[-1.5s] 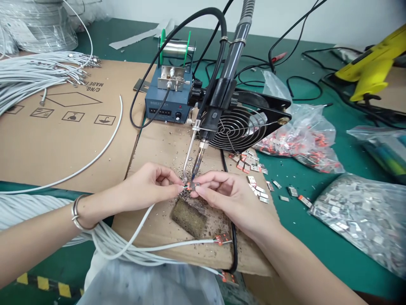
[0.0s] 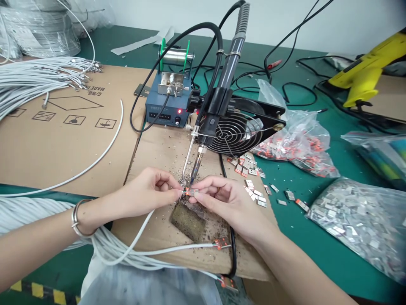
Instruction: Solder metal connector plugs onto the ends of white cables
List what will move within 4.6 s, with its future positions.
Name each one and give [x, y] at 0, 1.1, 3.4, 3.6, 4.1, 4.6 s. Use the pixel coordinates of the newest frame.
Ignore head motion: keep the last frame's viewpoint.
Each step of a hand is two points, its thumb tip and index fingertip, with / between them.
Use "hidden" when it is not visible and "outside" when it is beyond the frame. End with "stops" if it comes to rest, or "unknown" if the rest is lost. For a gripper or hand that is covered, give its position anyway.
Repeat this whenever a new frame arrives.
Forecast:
white cable: [82, 172] [82, 172] hidden hidden hidden outside
right hand: [191, 194]/[191, 191] [193, 195]/[192, 192] outside outside outside outside

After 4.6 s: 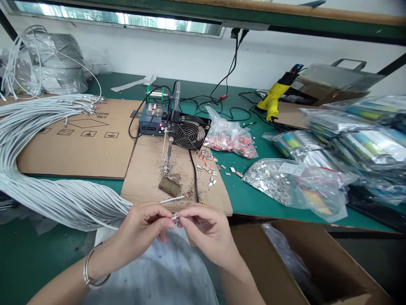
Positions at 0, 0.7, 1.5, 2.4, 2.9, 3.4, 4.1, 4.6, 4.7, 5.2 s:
white cable: [171, 219] [170, 220] [151, 212] [121, 206] [128, 197] stops
metal connector plug with orange end: hidden hidden [229, 171] [218, 156] [172, 167] [172, 164] stops
left hand: [175, 221]/[175, 229] [174, 222]/[163, 231] [160, 207]/[157, 217] [147, 182]/[146, 184] [166, 168]/[163, 173] stops
right hand: [180, 218]/[175, 219] [176, 220]/[172, 217] [232, 174]/[226, 172] [222, 157]/[219, 160] [171, 169]/[172, 168] [171, 164]/[171, 165] stops

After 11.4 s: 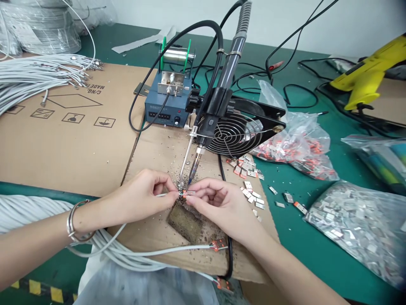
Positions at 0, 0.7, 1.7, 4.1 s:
right hand: [184, 197]/[186, 192] [188, 196]/[187, 192] [191, 195]/[189, 192] [381, 175]/[365, 160]

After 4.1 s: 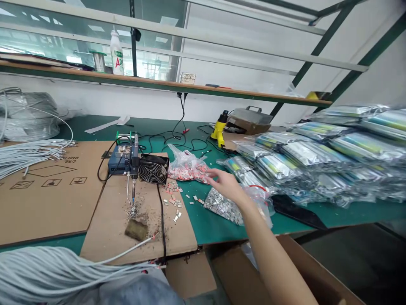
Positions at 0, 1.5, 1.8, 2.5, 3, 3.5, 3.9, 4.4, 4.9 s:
clear plastic bag of orange connectors: [188, 167] [196, 169] [198, 167] [208, 168] [195, 186] [192, 183] [196, 186] [193, 182] [192, 166]

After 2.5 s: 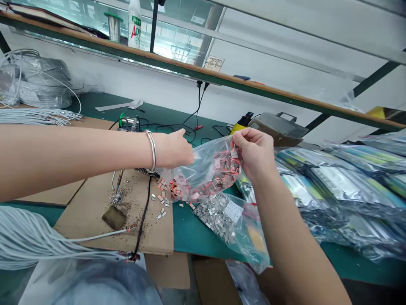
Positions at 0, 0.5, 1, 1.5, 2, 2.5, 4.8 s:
clear plastic bag of orange connectors: [204, 172] [186, 188] [184, 184] [187, 189] [185, 182] [187, 165] [205, 175]
left hand: [171, 162]/[175, 165] [199, 166]/[197, 164] [190, 154]/[193, 160] [200, 168]/[197, 166] [190, 152]/[190, 155] [189, 131]/[194, 135] [203, 149]/[208, 154]
right hand: [230, 134]/[235, 139] [208, 153]/[208, 158] [205, 179]/[210, 178] [204, 158]/[205, 155] [201, 171]/[207, 174] [224, 152]/[232, 155] unknown

